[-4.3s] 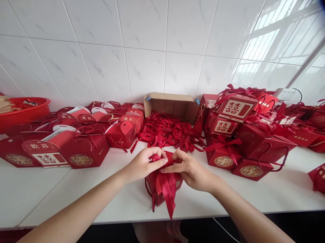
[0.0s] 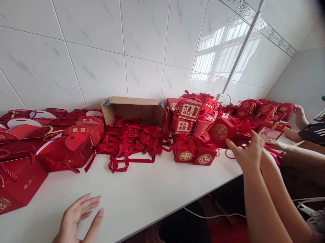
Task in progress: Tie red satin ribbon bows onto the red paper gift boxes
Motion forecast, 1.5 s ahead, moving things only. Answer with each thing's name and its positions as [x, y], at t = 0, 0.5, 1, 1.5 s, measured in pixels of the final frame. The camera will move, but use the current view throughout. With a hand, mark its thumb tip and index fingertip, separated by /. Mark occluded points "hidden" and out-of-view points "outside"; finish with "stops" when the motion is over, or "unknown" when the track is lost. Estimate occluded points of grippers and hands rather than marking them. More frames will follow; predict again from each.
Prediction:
red gift box with satin bow: [226, 133] [222, 153] [218, 155] [218, 155]
red gift box with double-happiness label: [190, 109] [190, 109] [190, 109] [209, 98]
right hand: [225, 139]/[245, 129] [217, 155]/[226, 147] [195, 117]/[211, 100] [201, 105]/[214, 89]

